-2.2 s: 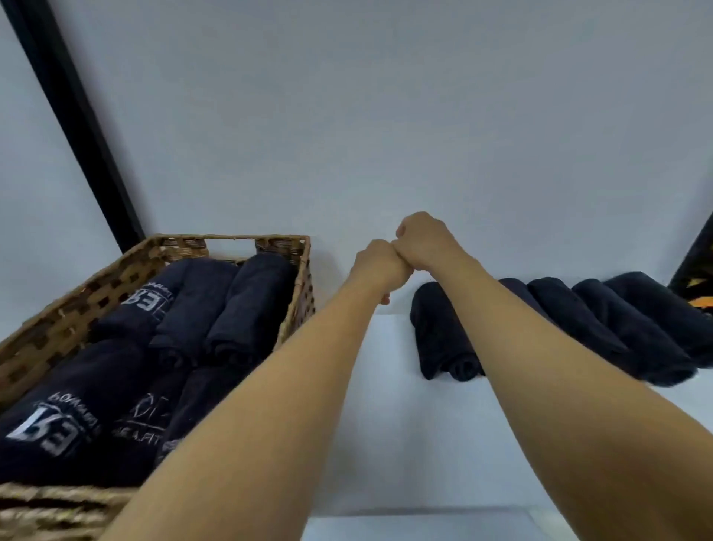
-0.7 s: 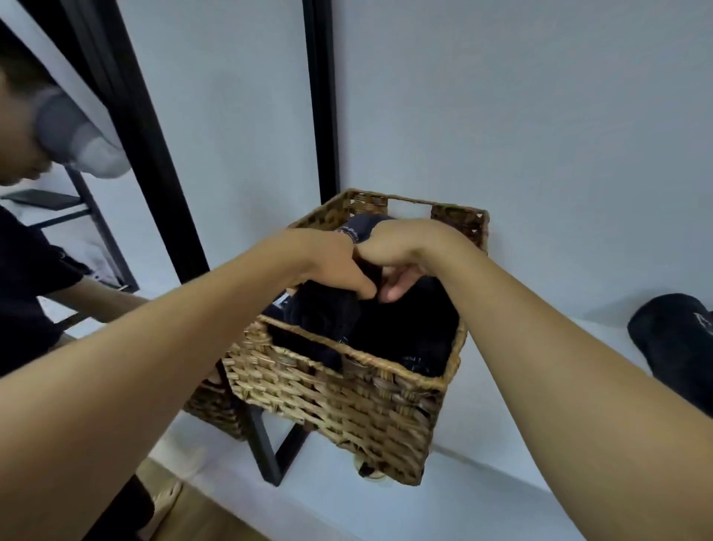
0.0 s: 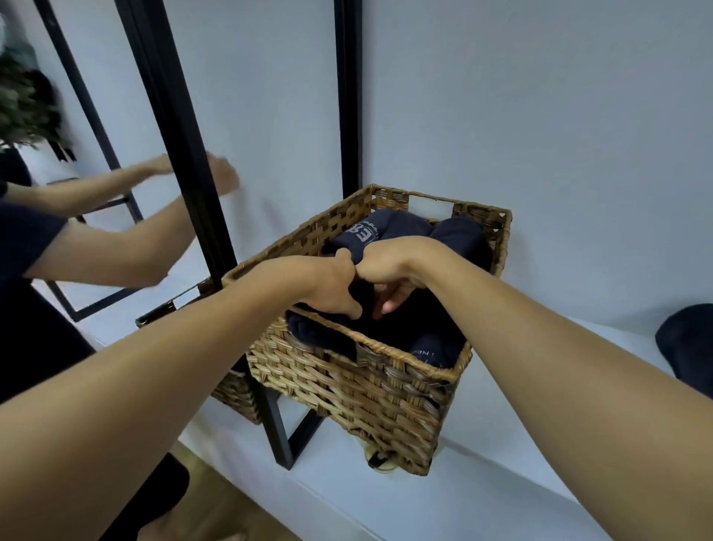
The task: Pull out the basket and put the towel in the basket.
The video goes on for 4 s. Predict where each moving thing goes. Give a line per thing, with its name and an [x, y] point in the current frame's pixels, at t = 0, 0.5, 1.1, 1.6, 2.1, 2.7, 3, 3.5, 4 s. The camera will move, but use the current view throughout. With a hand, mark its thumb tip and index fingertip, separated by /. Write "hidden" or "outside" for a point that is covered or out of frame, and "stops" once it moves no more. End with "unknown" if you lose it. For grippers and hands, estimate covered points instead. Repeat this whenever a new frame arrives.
rolled navy towel: [340, 312] [339, 306] [358, 301] stops
rolled navy towel with white logo: [688, 346] [688, 346] [688, 346] outside outside [383, 296] [428, 315] [413, 316] [413, 316]
left hand: [360, 315]/[341, 268] [358, 333]/[348, 262] [449, 233]/[447, 231] outside outside [421, 288]/[410, 275] [427, 334]/[405, 298] [468, 286]/[447, 268] outside
right hand: [364, 278]/[364, 289] [370, 292]/[370, 303] [449, 240]/[441, 238] outside [702, 281]/outside [393, 217]/[419, 242] [399, 272]/[427, 281] [452, 270]/[452, 260] outside

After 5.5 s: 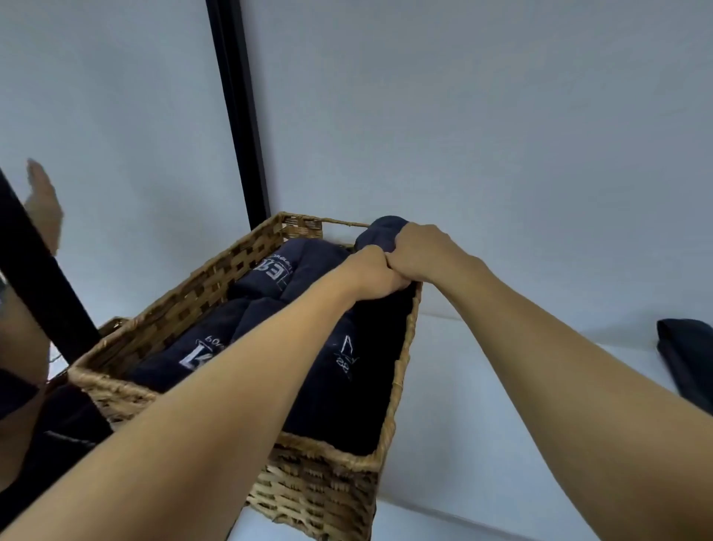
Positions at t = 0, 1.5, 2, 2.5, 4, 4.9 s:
rolled navy towel: [381, 245] [388, 283] stops
rolled navy towel: [688, 357] [625, 313] [346, 210] [336, 272] hidden [329, 267]
rolled navy towel: outside outside hidden hidden outside [312, 204]
left hand: [403, 281]/[400, 284] [682, 312]/[656, 308] [361, 194]/[345, 200] [338, 256]/[334, 270] outside [302, 170]/[315, 166]
right hand: [393, 252]/[398, 260] [647, 287]/[662, 294] [336, 172]/[351, 169] [337, 240]/[346, 228] outside [308, 164]/[333, 154]

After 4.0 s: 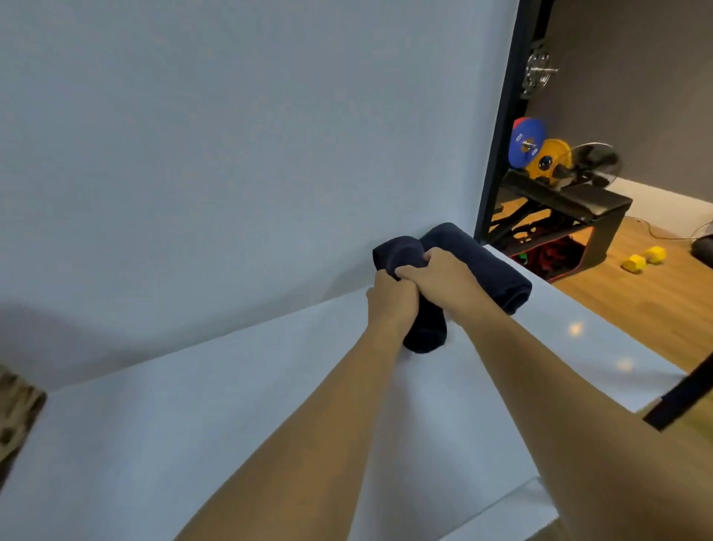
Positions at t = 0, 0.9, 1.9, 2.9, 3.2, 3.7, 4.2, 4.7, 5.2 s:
rolled navy towel: [412, 292] outside outside hidden hidden outside stops
rolled navy towel: [481, 265] hidden hidden [467, 263] [471, 277] [174, 266] hidden hidden outside
left hand: [412, 285]/[411, 279] outside outside [470, 274]/[468, 275] [469, 272]/[465, 266] [159, 244]/[190, 230] unknown
right hand: [400, 266]/[411, 272] outside outside [456, 259]/[472, 244] [451, 257]/[474, 255] [152, 218]/[197, 211] unknown

